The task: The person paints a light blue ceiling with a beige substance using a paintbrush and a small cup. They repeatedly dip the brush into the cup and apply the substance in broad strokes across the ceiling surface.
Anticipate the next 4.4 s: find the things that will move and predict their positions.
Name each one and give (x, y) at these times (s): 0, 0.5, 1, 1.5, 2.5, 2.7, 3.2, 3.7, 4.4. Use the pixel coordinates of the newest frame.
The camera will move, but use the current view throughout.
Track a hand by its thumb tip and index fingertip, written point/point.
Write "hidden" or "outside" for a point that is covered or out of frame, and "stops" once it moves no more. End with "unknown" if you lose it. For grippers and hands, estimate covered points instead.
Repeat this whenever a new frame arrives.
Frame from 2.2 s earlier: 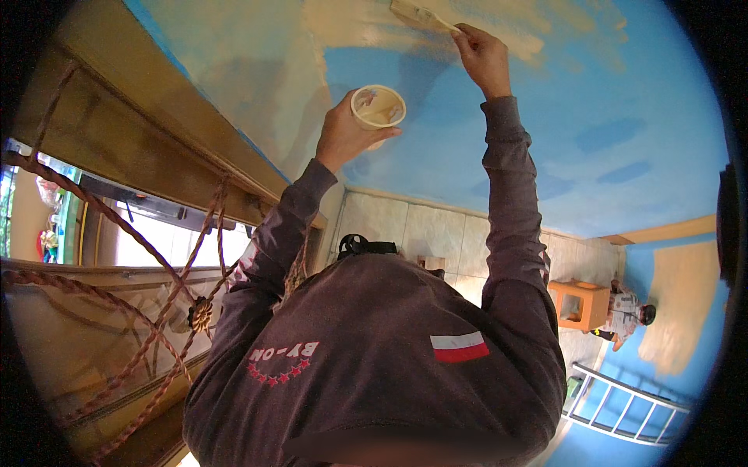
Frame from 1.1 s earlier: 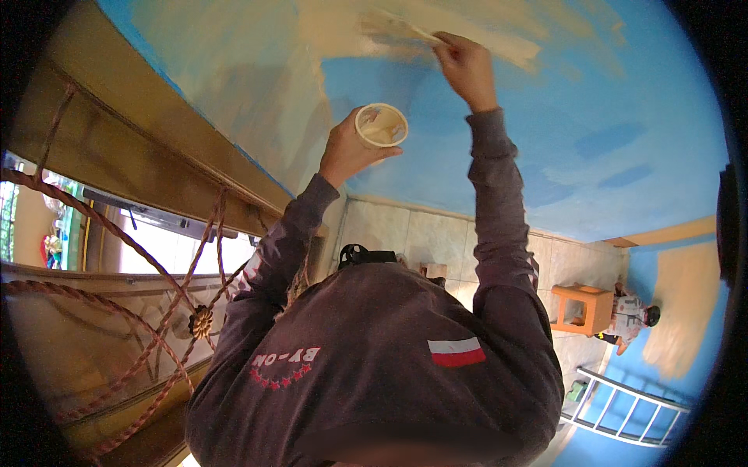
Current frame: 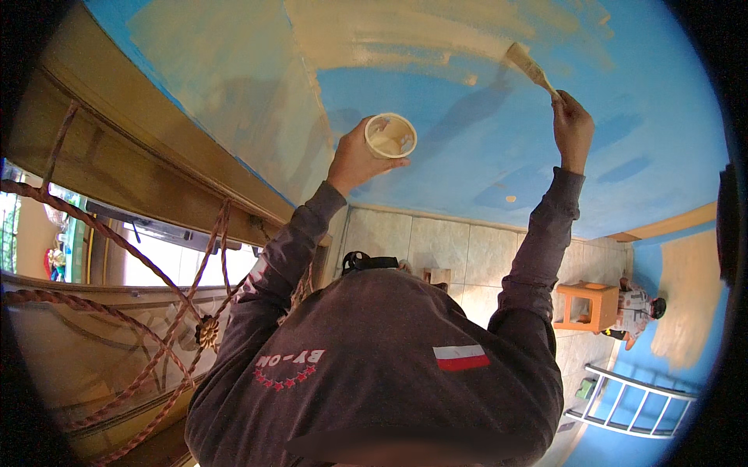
small plastic paint cup: (390, 137) (381, 138) (385, 139) (396, 142) (394, 144) (399, 144) (386, 146) (375, 152) (394, 150)
paintbrush: (535, 74) (380, 26) (480, 41) (552, 71) (549, 70) (571, 75) (370, 39) (401, 32) (541, 75)
left hand: (407, 162)/(385, 121) (399, 161)/(379, 124) (402, 162)/(382, 123) (411, 168)/(394, 125) (408, 170)/(392, 128) (414, 171)/(398, 127) (403, 169)/(383, 128) (391, 175)/(372, 134) (408, 178)/(389, 133)
right hand: (553, 93)/(556, 90) (402, 33)/(404, 25) (507, 54)/(510, 49) (570, 93)/(570, 87) (569, 89)/(571, 83) (587, 101)/(589, 96) (391, 47)/(392, 38) (423, 40)/(426, 33) (559, 101)/(559, 95)

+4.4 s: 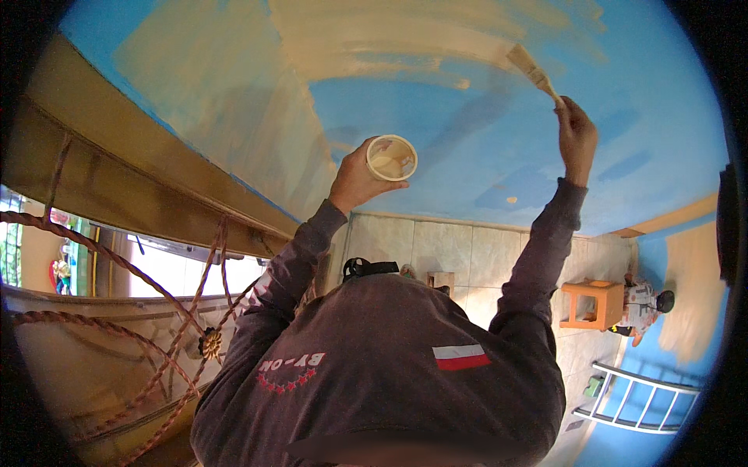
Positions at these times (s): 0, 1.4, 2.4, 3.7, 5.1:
small plastic paint cup: (392, 159) (384, 166) (389, 165) (370, 175) (370, 177)
paintbrush: (538, 77) (444, 65) (403, 75) (368, 79) (389, 74)
left hand: (406, 186)/(386, 142) (399, 190)/(381, 151) (404, 189)/(386, 147) (388, 197)/(368, 160) (388, 199)/(368, 162)
right hand: (557, 103)/(556, 97) (466, 82)/(468, 73) (432, 91)/(429, 81) (396, 92)/(394, 83) (412, 87)/(411, 78)

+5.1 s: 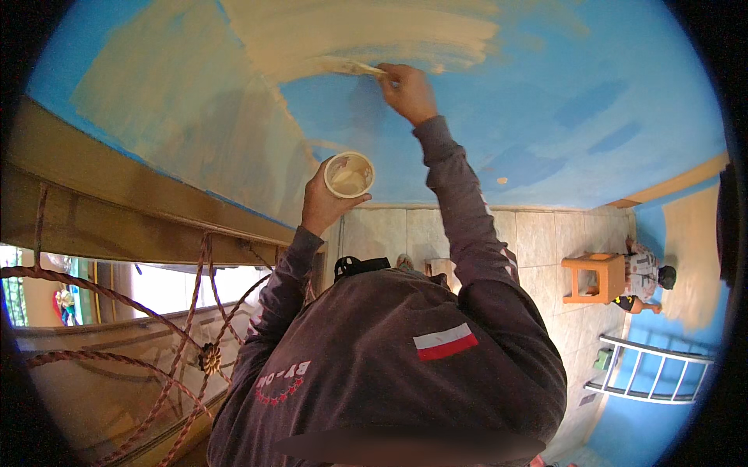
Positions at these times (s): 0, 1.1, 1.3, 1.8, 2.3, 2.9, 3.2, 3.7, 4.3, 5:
small plastic paint cup: (348, 175) (362, 170) (359, 170) (370, 173) (353, 180) (332, 188) (335, 193) (325, 199) (356, 194) (341, 197)
paintbrush: (356, 68) (359, 69) (407, 68) (466, 86) (314, 95) (365, 87) (358, 101) (336, 93) (478, 104) (317, 93)
left hand: (368, 196)/(344, 160) (379, 193)/(358, 155) (377, 192)/(355, 154) (381, 197)/(360, 155) (371, 202)/(345, 164) (352, 206)/(324, 172) (354, 211)/(325, 176) (347, 216)/(318, 183) (374, 215)/(349, 176) (362, 215)/(338, 180)
right hand: (382, 78)/(380, 69) (379, 79)/(379, 70) (432, 79)/(430, 72) (485, 106)/(487, 97) (335, 101)/(332, 92) (385, 103)/(386, 95) (377, 116)/(378, 107) (359, 102)/(358, 94) (492, 122)/(495, 115) (341, 105)/(338, 96)

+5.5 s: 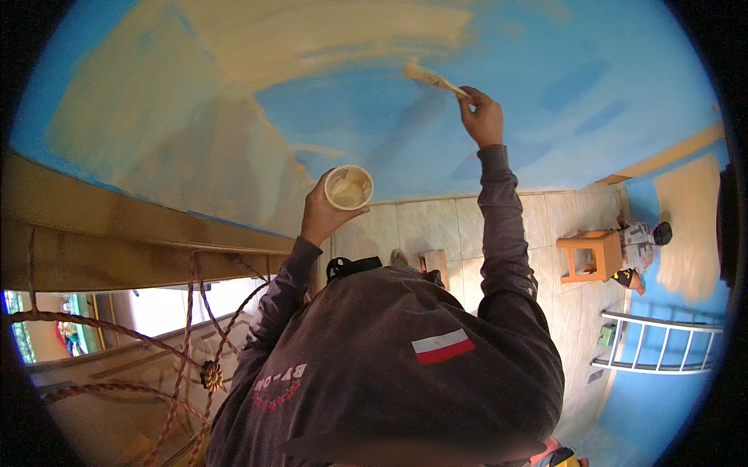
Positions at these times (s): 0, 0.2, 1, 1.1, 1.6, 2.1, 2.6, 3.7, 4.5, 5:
small plastic paint cup: (348, 188) (355, 185) (363, 188) (362, 189) (362, 190) (357, 186) (341, 168) (331, 156) stops
paintbrush: (438, 81) (470, 86) (391, 168) (376, 172) (365, 178) (370, 171) (374, 152) (370, 143) (370, 146) (366, 151)
left hand: (366, 209)/(342, 172) (374, 206)/(352, 168) (380, 208)/(357, 169) (379, 210)/(355, 171) (378, 212)/(354, 170) (374, 207)/(349, 167) (363, 184)/(336, 153) (355, 169)/(324, 142) stops
right hand: (459, 95)/(459, 90) (489, 104)/(491, 99) (404, 160)/(410, 156) (390, 165)/(395, 159) (376, 169)/(376, 164) (387, 162)/(388, 158) (397, 148)/(398, 143) (399, 145)/(398, 138) (401, 150)/(397, 142) (401, 153)/(399, 146)

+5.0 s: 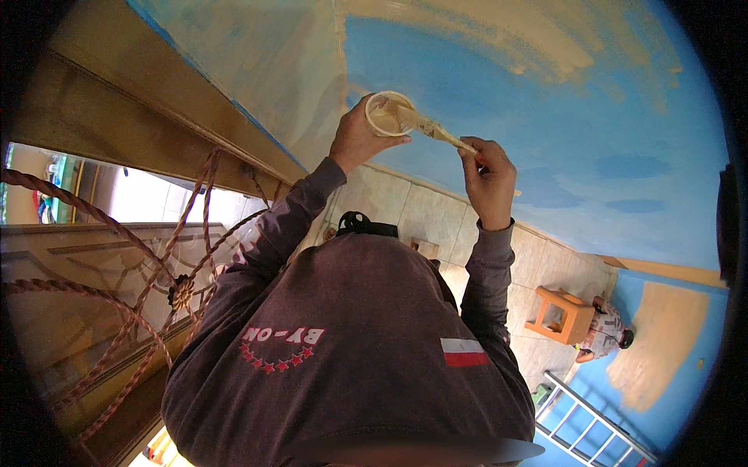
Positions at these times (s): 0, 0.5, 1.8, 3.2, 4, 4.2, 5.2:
small plastic paint cup: (390, 114) (388, 110) (382, 101) (380, 69) (374, 65) (380, 69) (369, 94)
paintbrush: (434, 130) (435, 126) (436, 118) (434, 69) (474, 52) (514, 70) (407, 32)
left hand: (408, 140)/(387, 98) (407, 135)/(385, 94) (404, 125)/(381, 86) (402, 90)/(374, 56) (394, 85)/(367, 52) (400, 92)/(373, 55) (389, 117)/(364, 80)
right hand: (466, 148)/(466, 140) (465, 148)/(466, 141) (464, 142)/(468, 136) (459, 92)/(461, 90) (496, 74)/(501, 68) (537, 98)/(541, 91) (430, 46)/(434, 40)

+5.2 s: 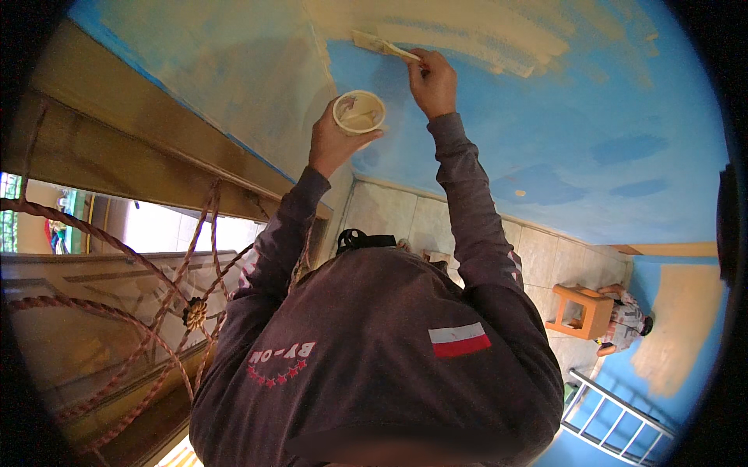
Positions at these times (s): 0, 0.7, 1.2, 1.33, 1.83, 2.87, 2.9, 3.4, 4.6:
small plastic paint cup: (359, 113) (379, 115) (374, 121) (372, 119) (372, 122) (361, 131) (361, 130) (386, 128) (362, 146)
paintbrush: (387, 48) (539, 112) (427, 52) (411, 40) (505, 67) (417, 50) (430, 55) (538, 106) (471, 76)
left hand: (380, 134)/(352, 100) (396, 138)/(376, 100) (391, 143)/(371, 105) (389, 142)/(369, 104) (388, 145)/(368, 106) (377, 153)/(355, 115) (378, 153)/(356, 114) (400, 154)/(381, 109) (378, 171)/(353, 129)
right hand: (411, 59)/(415, 52) (553, 135)/(557, 132) (456, 73)/(459, 66) (437, 56)/(439, 49) (524, 87)/(527, 81) (438, 63)/(443, 57) (448, 66)/(452, 60) (551, 131)/(554, 127) (492, 93)/(496, 89)

